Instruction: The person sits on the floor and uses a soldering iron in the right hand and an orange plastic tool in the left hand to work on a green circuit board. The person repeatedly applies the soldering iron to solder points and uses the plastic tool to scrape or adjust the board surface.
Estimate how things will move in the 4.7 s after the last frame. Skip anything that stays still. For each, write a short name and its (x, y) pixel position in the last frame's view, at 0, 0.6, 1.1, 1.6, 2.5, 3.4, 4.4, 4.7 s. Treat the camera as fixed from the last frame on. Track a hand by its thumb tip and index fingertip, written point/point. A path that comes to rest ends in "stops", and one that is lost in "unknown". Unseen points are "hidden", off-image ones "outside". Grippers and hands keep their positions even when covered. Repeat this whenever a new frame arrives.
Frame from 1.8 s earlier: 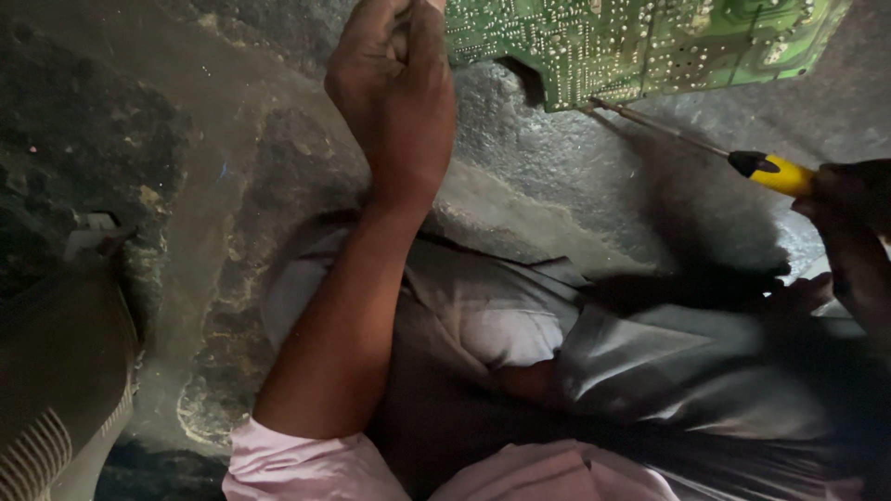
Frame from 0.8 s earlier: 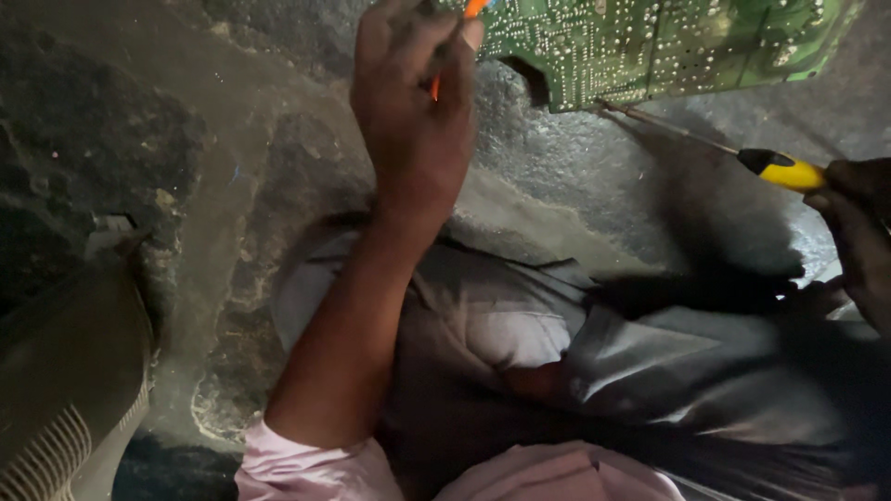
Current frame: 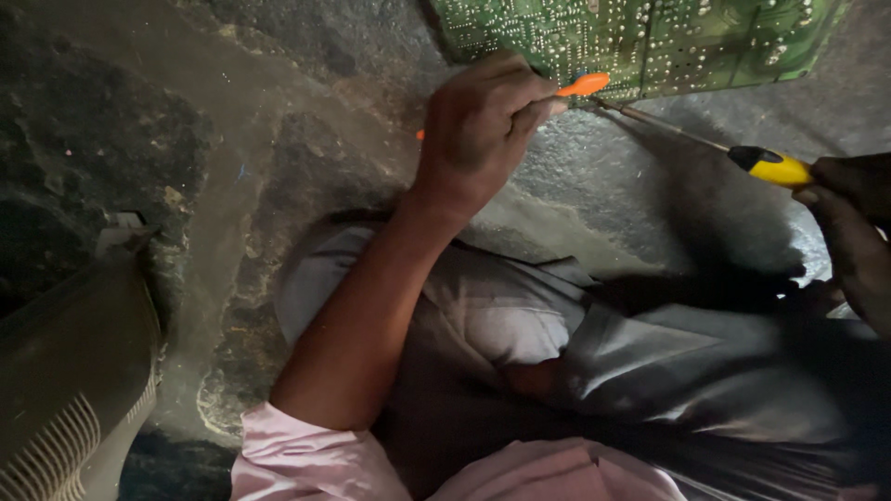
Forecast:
yellow-handled soldering iron: (750, 160) (827, 151) (800, 163) (778, 168) (771, 171) (742, 187) (736, 178) (740, 174)
left hand: (562, 104)/(552, 98) (546, 110)/(536, 107) (553, 99)/(542, 104) (433, 6)/(439, 2) (438, 11)/outside (426, 12)/(437, 9) (433, 8)/(444, 15) (431, 4)/(442, 11)
right hand: (810, 185)/(815, 173) (808, 191)/(793, 192) (798, 202)/(778, 211) (792, 206)/(766, 222) (798, 195)/(758, 222) (805, 240)/(808, 222) (796, 226)/(811, 207) (788, 209)/(794, 200)

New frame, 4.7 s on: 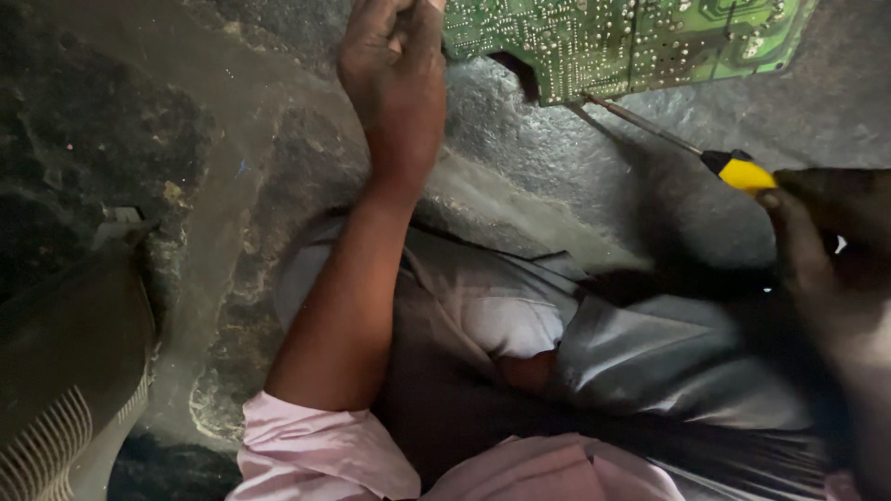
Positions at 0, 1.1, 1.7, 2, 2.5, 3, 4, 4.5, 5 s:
yellow-handled soldering iron: (721, 164) (722, 160) (822, 136) (801, 141) (738, 174) (734, 178) (735, 180) (731, 183) (718, 192)
orange toothbrush: hidden (505, 102) (510, 102) (504, 108) (411, 45) (402, 26) (413, 29) stops
left hand: (429, 1)/(440, 9) (551, 87)/(541, 85) (531, 118)/(530, 115) (529, 115)/(523, 112) outside (432, 11)/(424, 13) (432, 16)/(436, 23) (431, 23)/(434, 18) (434, 21)/(442, 5)
right hand: (766, 196)/(772, 186) (768, 197)/(773, 181) (811, 210)/(803, 209) (815, 208)/(801, 210) (800, 215)/(780, 221) (803, 217)/(779, 225) (809, 229)/(791, 226) (811, 239)/(789, 228) (796, 262)/(773, 240)

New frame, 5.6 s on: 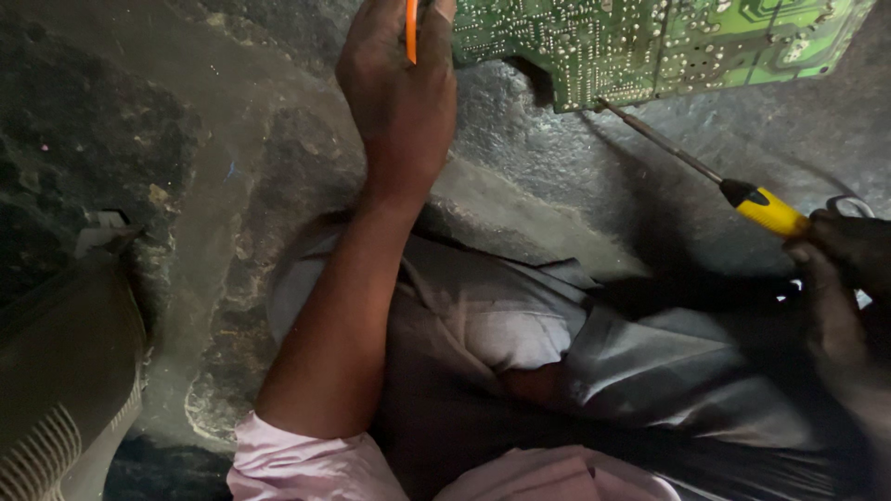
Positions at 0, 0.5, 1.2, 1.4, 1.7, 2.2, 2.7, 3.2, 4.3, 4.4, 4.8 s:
yellow-handled soldering iron: (739, 195) (718, 206) (708, 212) (701, 216) (705, 212) (720, 197) (706, 209) (712, 205) (719, 199) stops
orange toothbrush: (411, 19) (411, 14) (414, 15) (414, 15) (414, 18) (416, 18) (418, 18) (418, 19) (422, 16) (419, 13) (501, 82)
left hand: (433, 16)/(443, 1) (438, 6)/(437, 4) (437, 5)/(436, 10) (437, 4)/(437, 8) (430, 9)/(433, 15) (429, 13)/(435, 28) (430, 11)/(434, 5) (429, 7)/outside (437, 9)/outside (437, 6)/outside (524, 92)/(529, 64)
right hand: (817, 273)/(798, 240) (775, 268)/(782, 240) (752, 280)/(762, 249) (752, 295)/(752, 245) (752, 270)/(754, 248) (773, 256)/(761, 234) (763, 273)/(761, 245) (771, 266)/(767, 254) (767, 246)/(773, 225) (769, 249)/(776, 225) (770, 256)/(776, 226)

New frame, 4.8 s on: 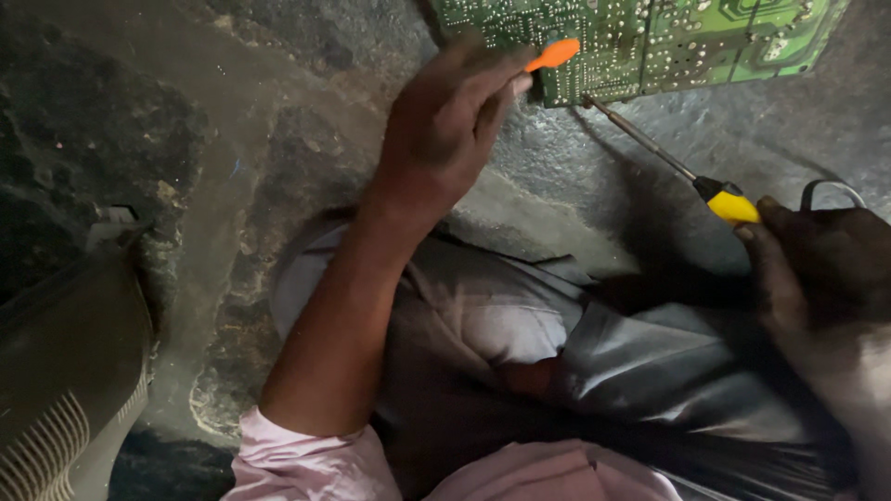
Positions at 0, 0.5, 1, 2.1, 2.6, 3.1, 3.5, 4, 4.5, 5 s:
yellow-handled soldering iron: (710, 191) (711, 189) (711, 187) (732, 194) (729, 193) (725, 197) (698, 206) (690, 209) (686, 211) (708, 194)
orange toothbrush: (494, 81) (513, 98) (510, 107) (406, 40) (393, 24) (401, 25) stops
left hand: (516, 90)/(521, 63) (538, 103)/(530, 105) (546, 108)/(535, 103) (437, 14)/outside (420, 13)/outside (426, 14)/outside (423, 11)/(433, 15) (423, 5)/(428, 9) (422, 5)/(430, 8) (421, 3)/outside
right hand: (759, 250)/(766, 221) (753, 247)/(752, 222) (760, 241)/(759, 217) (792, 238)/(769, 227) (781, 244)/(763, 226) (789, 264)/(768, 233) (749, 285)/(743, 252) (733, 279)/(728, 247) (724, 288)/(723, 242) (746, 244)/(755, 223)

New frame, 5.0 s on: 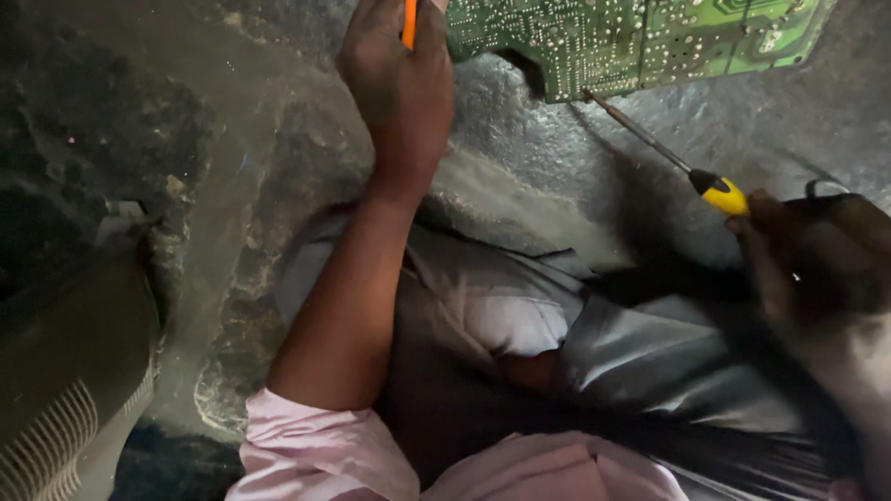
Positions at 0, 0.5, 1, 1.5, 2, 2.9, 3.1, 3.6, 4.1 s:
yellow-handled soldering iron: (706, 182) (707, 180) (707, 179) (731, 189) (773, 166) (731, 188) stops
orange toothbrush: (411, 17) (422, 19) (519, 94) (513, 120) (526, 119) (393, 22) (396, 22) (404, 23) (414, 20)
left hand: outside (433, 16)/(430, 0) (543, 95)/(513, 111) (542, 114)/(521, 122) (546, 110)/(526, 113) (426, 5)/outside (433, 11)/outside (449, 10)/outside (439, 6)/outside
right hand: (744, 231)/(752, 210) (745, 227)/(762, 202) (745, 220)/(755, 199) (760, 227)/(756, 207) (773, 212)/(763, 195) (790, 235)/(770, 227) (788, 239)/(766, 221) (788, 235)/(768, 216) (766, 247)/(769, 210)

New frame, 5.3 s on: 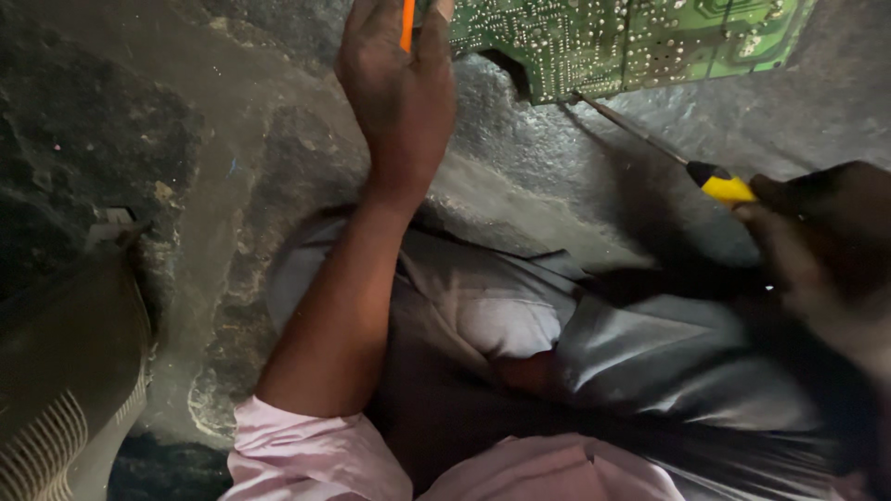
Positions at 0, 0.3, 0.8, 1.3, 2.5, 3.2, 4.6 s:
yellow-handled soldering iron: (704, 174) (706, 172) (708, 169) (708, 169) (760, 160) (734, 172) (704, 193)
orange toothbrush: (408, 18) (408, 19) (409, 21) (510, 92) (509, 87) (392, 35) (379, 29)
left hand: (433, 6)/outside (433, 1)/outside (428, 13)/(428, 0) (524, 91)/(505, 100) (511, 120)/(506, 118) outside/(413, 24) outside/(411, 12)
right hand: (749, 216)/(750, 200) (734, 203)/(740, 187) (753, 205)/(761, 184) (746, 199)/(755, 184) (773, 207)/(766, 200) (776, 200)/(783, 182) (754, 244)/(752, 228)

